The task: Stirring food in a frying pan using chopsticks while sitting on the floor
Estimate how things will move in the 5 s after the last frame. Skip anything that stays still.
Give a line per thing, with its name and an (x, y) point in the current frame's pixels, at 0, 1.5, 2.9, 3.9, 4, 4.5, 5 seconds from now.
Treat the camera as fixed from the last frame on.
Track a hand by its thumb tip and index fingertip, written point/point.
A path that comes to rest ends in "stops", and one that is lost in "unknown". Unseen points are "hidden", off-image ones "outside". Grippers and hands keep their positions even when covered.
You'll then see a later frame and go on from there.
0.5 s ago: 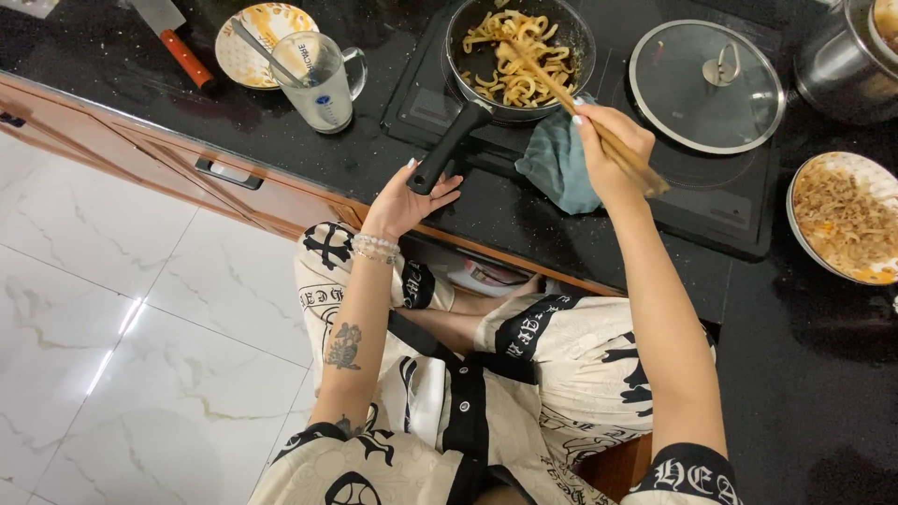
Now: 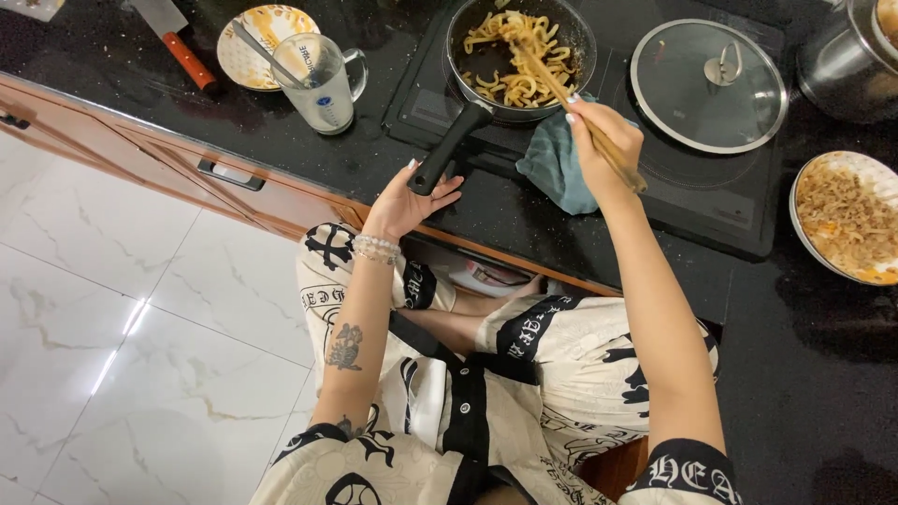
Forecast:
pair of long wooden chopsticks: (579, 115) (599, 106) (604, 112) (591, 127) (603, 124) (593, 119) (572, 125)
right hand: (571, 110)/(567, 103) (590, 108)/(592, 93) (601, 109)/(593, 104) (582, 118)/(578, 113) (596, 112)/(591, 108) (585, 119)/(577, 115) (562, 128)/(556, 121)

